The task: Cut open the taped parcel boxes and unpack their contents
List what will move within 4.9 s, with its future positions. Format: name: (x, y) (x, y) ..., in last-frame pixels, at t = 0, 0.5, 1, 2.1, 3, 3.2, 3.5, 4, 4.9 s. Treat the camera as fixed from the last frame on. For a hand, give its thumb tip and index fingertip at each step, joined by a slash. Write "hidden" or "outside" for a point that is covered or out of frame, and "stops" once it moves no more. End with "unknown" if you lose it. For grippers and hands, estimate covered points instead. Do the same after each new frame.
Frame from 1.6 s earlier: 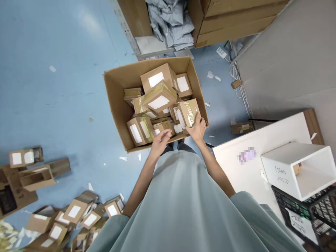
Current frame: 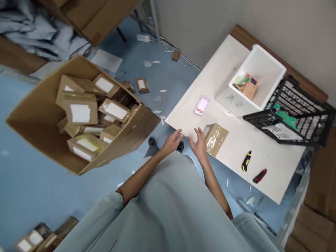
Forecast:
long taped cardboard parcel: (81, 110) (81, 110) (81, 110) (67, 104) (199, 134) (207, 133) (213, 133) stops
left hand: (184, 134)/(183, 130) (104, 136)/(111, 133) (65, 134)/(70, 133) (35, 118)/(53, 118) (193, 154)/(191, 152) (205, 156)/(202, 152) (214, 155)/(211, 150) (148, 136)/(153, 133) (93, 153)/(90, 151)
right hand: (188, 136)/(193, 128) (118, 130)/(120, 123) (62, 113)/(74, 108) (72, 98)/(83, 97) (215, 125)/(210, 122) (223, 127)/(220, 122) (226, 128)/(223, 124) (162, 120)/(161, 116) (95, 141)/(98, 138)

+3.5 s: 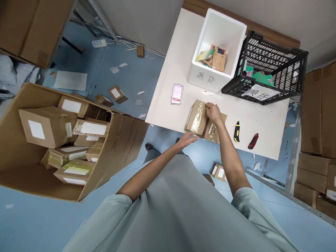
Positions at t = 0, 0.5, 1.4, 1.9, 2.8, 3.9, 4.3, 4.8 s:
small taped cardboard parcel: (215, 130) (215, 130) (215, 130) (215, 130) (215, 130) (233, 132) (241, 120) (253, 111)
long taped cardboard parcel: (197, 117) (196, 116) (196, 116) (196, 116) (196, 116) (220, 122) (227, 114) (239, 106)
taped parcel with two white labels: (75, 173) (75, 173) (81, 176) (71, 178) (139, 128) (205, 116) (212, 110) (225, 104)
left hand: (201, 137)/(198, 133) (124, 141)/(131, 137) (87, 176)/(84, 175) (73, 180)/(71, 179) (136, 135)/(135, 123) (198, 118)/(199, 110) (207, 113)/(205, 107) (225, 110)/(218, 101)
right hand: (206, 108)/(203, 104) (136, 121)/(134, 117) (84, 165)/(86, 160) (65, 168)/(75, 164) (144, 129)/(151, 119) (228, 134)/(236, 133) (237, 123)/(244, 120) (249, 114)/(256, 111)

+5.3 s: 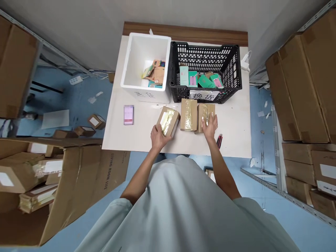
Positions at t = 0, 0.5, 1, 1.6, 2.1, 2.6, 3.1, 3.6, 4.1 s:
taped parcel with two white labels: (167, 122) (160, 142) (160, 141) (158, 138) (158, 135) (158, 140) (161, 143) (159, 142) (162, 142)
left hand: (169, 136)/(161, 124) (147, 149)/(143, 132) (147, 148)/(149, 141) (142, 145)/(146, 141) (144, 145)/(147, 141) (143, 140)/(146, 141) (149, 150)/(151, 144) (144, 145)/(147, 144) (149, 157)/(154, 151)
right hand: (204, 120)/(210, 114) (178, 145)/(176, 139) (170, 150)/(174, 144) (173, 146)/(174, 144) (172, 143)/(173, 142) (174, 141)/(175, 142) (173, 150)/(174, 146) (171, 144)/(173, 145) (181, 146)/(182, 148)

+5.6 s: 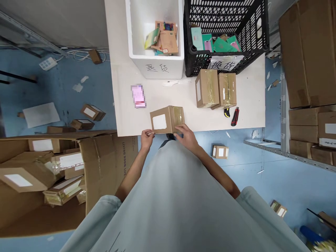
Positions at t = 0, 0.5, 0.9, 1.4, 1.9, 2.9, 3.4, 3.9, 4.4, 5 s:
small taped cardboard parcel: (227, 90) (227, 90) (227, 90) (227, 90) (223, 87) (214, 80) stops
long taped cardboard parcel: (207, 88) (207, 88) (207, 88) (207, 88) (206, 87) (195, 82) stops
taped parcel with two white labels: (167, 120) (179, 119) (178, 121) (175, 120) (175, 120) (175, 120) (178, 121) stops
yellow and black utility knife: (227, 112) (227, 112) (227, 112) (227, 112) (227, 112) (224, 103) (225, 118) (183, 124) (176, 124) (172, 121)
left hand: (154, 131)/(151, 130) (169, 130)/(168, 129) (163, 124)/(163, 124) (160, 120)/(158, 116) (201, 100)/(198, 96) (161, 115)/(152, 113) (165, 122)/(162, 118) (166, 125)/(167, 120) stops
right hand: (174, 133)/(171, 128) (191, 130)/(193, 124) (191, 120)/(192, 116) (193, 120)/(193, 116) unknown

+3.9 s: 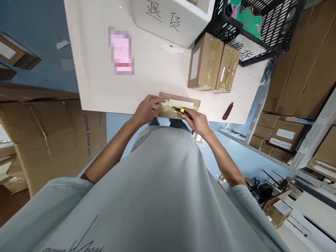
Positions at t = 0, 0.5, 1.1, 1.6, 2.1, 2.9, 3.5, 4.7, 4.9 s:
taped parcel with two white labels: (178, 106) (177, 106) (178, 104) (178, 105) (180, 106) (180, 106) (176, 104) (192, 107) (192, 108)
yellow and black utility knife: (183, 112) (174, 110) (171, 105) (196, 108) (202, 111) (199, 110) (197, 110) (202, 110) (203, 112)
left hand: (164, 110)/(165, 102) (164, 110)/(166, 103) (165, 108)/(165, 100) (162, 106)/(163, 99) (164, 106)/(162, 99) (167, 105)/(161, 99) (161, 104)/(156, 98) (179, 96)/(177, 95) (185, 102)/(181, 98)
right hand: (183, 114)/(182, 108) (172, 113)/(173, 106) (174, 109)/(172, 103) (200, 111)/(197, 108) (206, 114)/(203, 110) (209, 112)/(201, 108) (201, 112)/(198, 110) (203, 113)/(202, 108) (203, 115)/(201, 111)

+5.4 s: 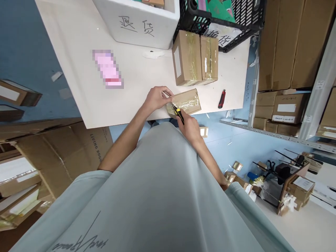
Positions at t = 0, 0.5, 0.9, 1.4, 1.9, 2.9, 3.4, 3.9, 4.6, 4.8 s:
taped parcel with two white labels: (184, 104) (184, 104) (185, 106) (185, 104) (185, 103) (185, 104) (176, 107) (182, 104) (187, 101) (187, 101)
yellow and black utility knife: (179, 113) (176, 112) (181, 121) (199, 122) (201, 106) (202, 114) (195, 104) (191, 105) (183, 105) (181, 105)
left hand: (176, 99)/(172, 97) (176, 100)/(173, 97) (173, 102)/(173, 100) (175, 100)/(174, 96) (196, 104)/(195, 98) (197, 105)/(195, 99) (180, 113)/(179, 107) (171, 109)/(165, 104) (174, 108)/(172, 100) (174, 108)/(172, 100)
right hand: (178, 117)/(179, 109) (178, 118)/(179, 109) (183, 129)/(183, 119) (199, 125)/(198, 116) (203, 109)/(200, 102) (205, 119)/(203, 113) (194, 101)/(192, 103) unknown

